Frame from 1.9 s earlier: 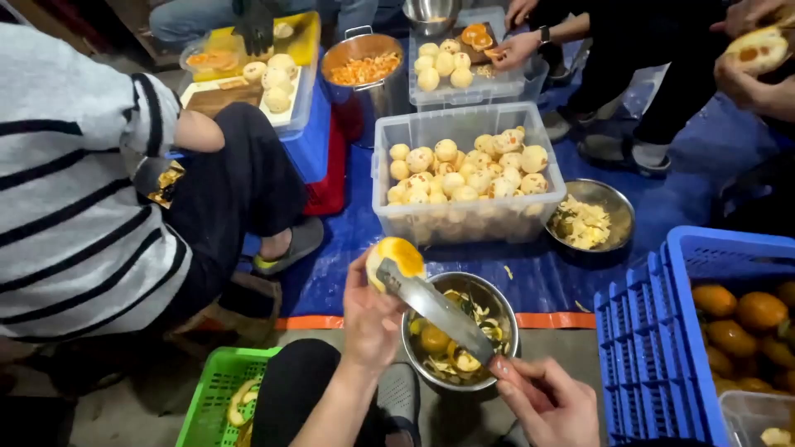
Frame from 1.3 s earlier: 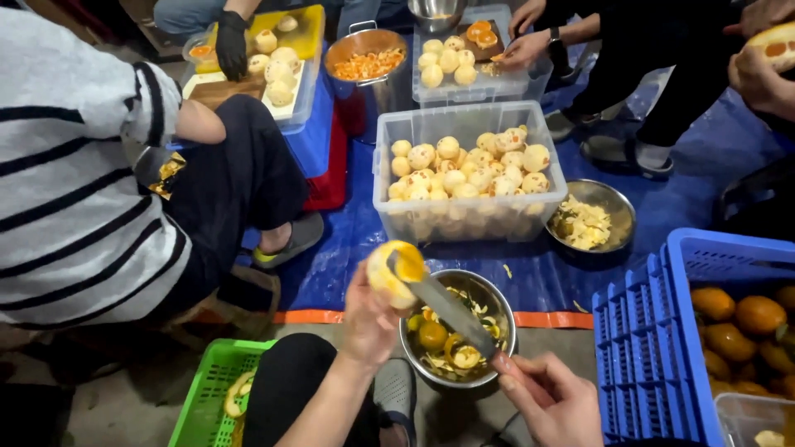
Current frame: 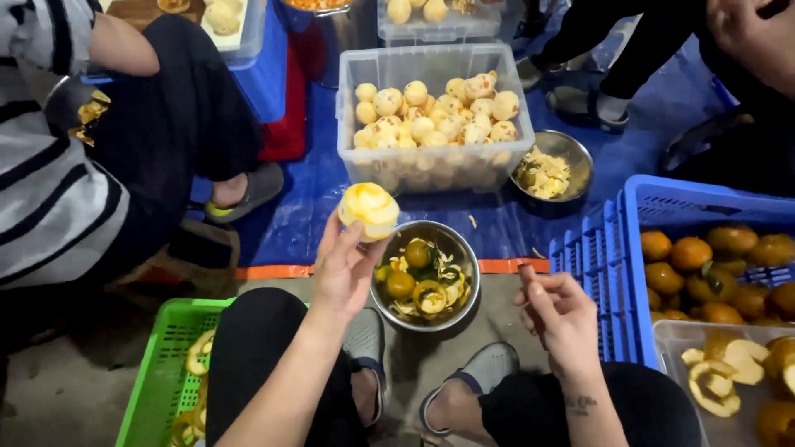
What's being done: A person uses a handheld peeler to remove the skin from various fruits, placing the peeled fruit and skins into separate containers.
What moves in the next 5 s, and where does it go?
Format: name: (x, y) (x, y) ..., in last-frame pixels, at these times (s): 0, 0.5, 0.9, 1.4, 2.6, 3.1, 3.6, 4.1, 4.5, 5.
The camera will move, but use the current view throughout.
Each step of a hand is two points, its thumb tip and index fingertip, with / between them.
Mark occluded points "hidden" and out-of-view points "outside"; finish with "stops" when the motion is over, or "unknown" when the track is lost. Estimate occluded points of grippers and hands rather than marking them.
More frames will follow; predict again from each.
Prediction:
partly peeled orange: (369, 211) (379, 218) (372, 215) (389, 223) (395, 240) (390, 253) (390, 267) (395, 282) (388, 282) (390, 292)
knife with reddish wooden handle: (524, 263) (429, 261) (422, 266) (436, 260) (445, 275) (436, 275) (428, 279) (419, 282) (423, 305) (422, 310)
left hand: (360, 224)/(353, 196) (390, 246)/(358, 197) (389, 247)/(351, 195) (393, 256)/(377, 198) (370, 259)/(382, 212) (357, 249)/(402, 221) (344, 246)/(417, 233) (339, 260)/(419, 246) (376, 246)/(412, 272) (395, 251)/(423, 280)
right hand: (532, 286)/(531, 291) (469, 318)/(476, 314) (467, 322)/(479, 319) (484, 315)/(498, 306) (502, 326)/(513, 311) (493, 325)/(506, 306) (484, 326)/(493, 309) (477, 322)/(481, 307) (480, 334)/(488, 315) (479, 336)/(485, 312)

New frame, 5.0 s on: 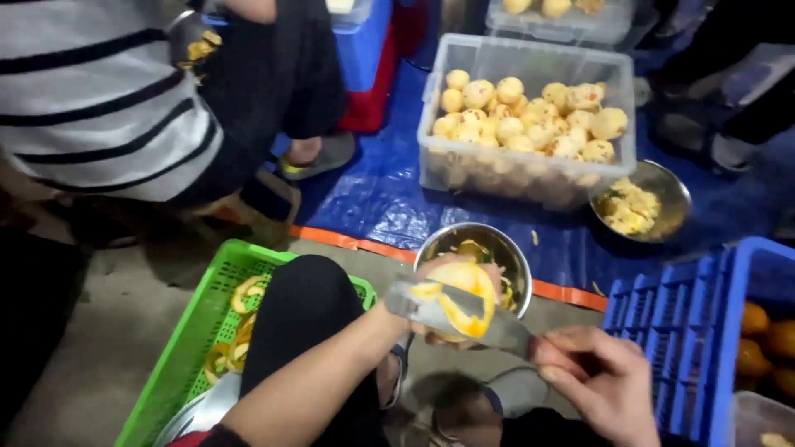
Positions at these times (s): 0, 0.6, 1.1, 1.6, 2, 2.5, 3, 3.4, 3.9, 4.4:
partly peeled orange: (457, 298) (458, 318) (459, 261) (459, 265) (465, 281) (456, 294) (459, 319) (440, 240) (391, 213) (392, 214)
knife with reddish wooden handle: (482, 324) (483, 324) (505, 319) (512, 317) (503, 314) (507, 318) (498, 313) (525, 255) (497, 298) (500, 329)
left hand: (471, 257)/(495, 297) (475, 269)/(493, 303) (451, 226)/(491, 251) (449, 232)/(474, 239) (457, 256)/(475, 250) (455, 248)/(475, 258) (461, 261)/(483, 282) (416, 207)/(458, 233) (387, 204)/(401, 203) (390, 204)/(405, 203)
right hand: (539, 370)/(552, 347) (538, 366)/(550, 343) (565, 377)/(575, 353) (571, 376)/(582, 354) (563, 370)/(577, 351) (570, 377)/(579, 353) (552, 370)/(563, 347) (566, 328)/(566, 333) (515, 335)/(524, 340) (499, 350)/(484, 370)

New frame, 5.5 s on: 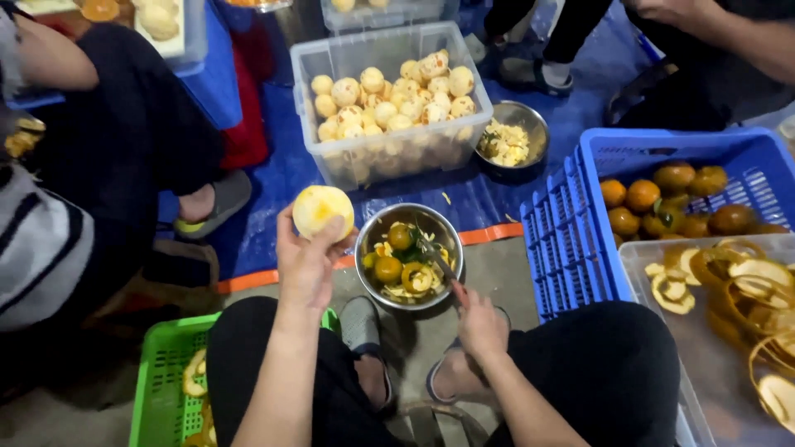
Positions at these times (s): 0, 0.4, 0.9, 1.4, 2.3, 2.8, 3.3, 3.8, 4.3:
partly peeled orange: (323, 214) (345, 212) (359, 148) (369, 153) (375, 167) (369, 166) (370, 170) (365, 170) (353, 168)
knife with reddish wooden handle: (442, 263) (483, 218) (493, 132) (453, 167) (438, 196) (441, 191) (436, 191) (443, 191) (448, 193)
left hand: (340, 219)/(308, 198) (368, 235)/(325, 204) (383, 168)/(342, 129) (389, 169)/(355, 137) (398, 190)/(359, 149) (393, 195)/(356, 148) (392, 198)/(359, 147) (386, 200)/(352, 143) (357, 185)/(333, 150)
right hand: (463, 307)/(465, 289) (492, 277)/(491, 261) (512, 174)/(509, 162) (500, 203)/(506, 183) (491, 217)/(494, 207) (494, 216)/(497, 204) (492, 216)/(497, 205) (499, 217)/(506, 205) (503, 218)/(510, 205)

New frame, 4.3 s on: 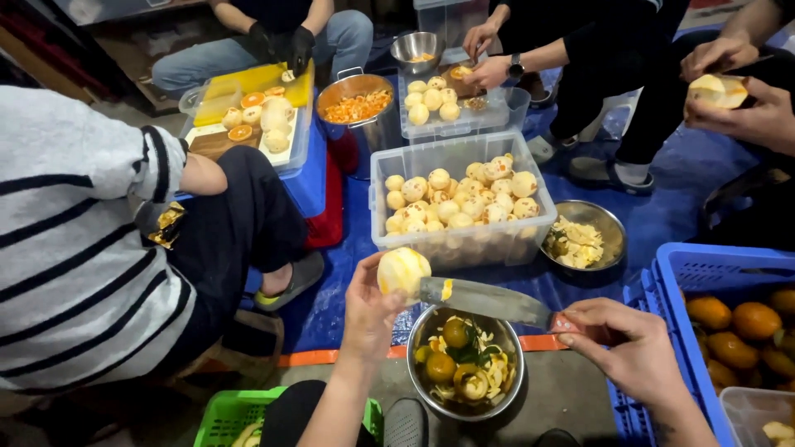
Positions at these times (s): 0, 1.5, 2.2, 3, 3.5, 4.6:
partly peeled orange: (404, 274) (415, 277) (423, 277) (423, 281) (428, 284) (421, 284)
left hand: (405, 293)/(389, 256) (415, 310)/(401, 255) (425, 309)/(411, 249) (438, 309)/(417, 257) (441, 315)/(423, 260) (438, 312)/(417, 260)

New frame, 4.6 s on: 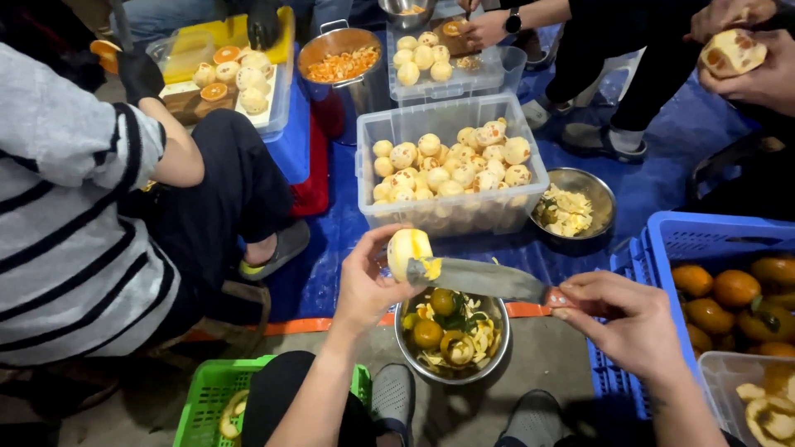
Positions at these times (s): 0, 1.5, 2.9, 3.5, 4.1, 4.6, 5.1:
partly peeled orange: (410, 256) (419, 251) (408, 242) (409, 243) (399, 241) (415, 252) (402, 244)
knife with reddish wooden handle: (492, 281) (489, 271) (473, 269) (476, 258) (475, 270) (481, 267) (485, 272)
left hand: (428, 285)/(406, 231) (439, 287)/(411, 225) (428, 273)/(391, 217) (429, 274)/(392, 219) (419, 268)/(383, 217) (429, 276)/(410, 228) (415, 267)/(392, 220)
right hand: (557, 314)/(569, 305) (552, 309)/(557, 297) (525, 311)/(535, 292) (521, 308)/(531, 287) (531, 310)/(539, 290) (540, 309)/(547, 295) (545, 309)/(551, 298)

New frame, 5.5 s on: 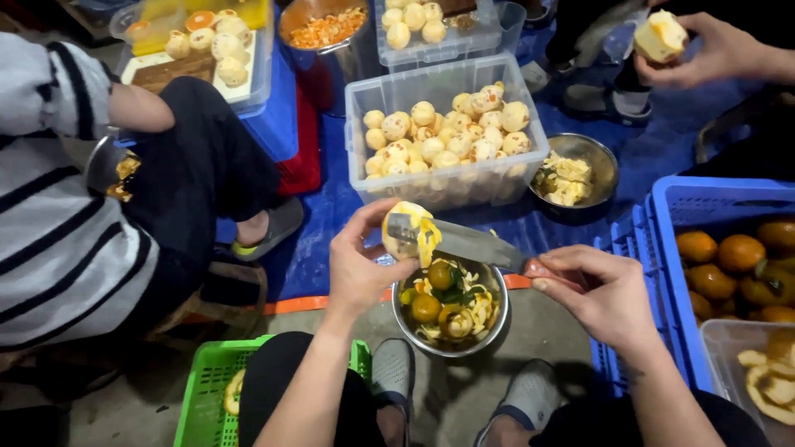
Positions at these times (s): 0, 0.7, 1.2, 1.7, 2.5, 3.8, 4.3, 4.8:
partly peeled orange: (407, 231) (401, 235) (404, 240) (404, 242) (398, 237) (417, 253) (428, 268) (418, 279)
knife with reddish wooden handle: (475, 245) (499, 249) (499, 256) (510, 248) (489, 259) (486, 264) (483, 271) (489, 248)
left hand: (419, 258)/(400, 206) (413, 263)/(397, 211) (410, 268)/(403, 214) (406, 273)/(403, 212) (414, 265)/(393, 211) (427, 280)/(424, 225) (438, 302)/(437, 238) (427, 302)/(394, 227)
right hand: (534, 282)/(542, 269) (564, 285)/(568, 271) (563, 291)/(566, 274) (573, 285)/(575, 267) (554, 292)/(556, 273) (552, 294)/(557, 276) (550, 299)/(553, 279) (555, 286)/(557, 265)

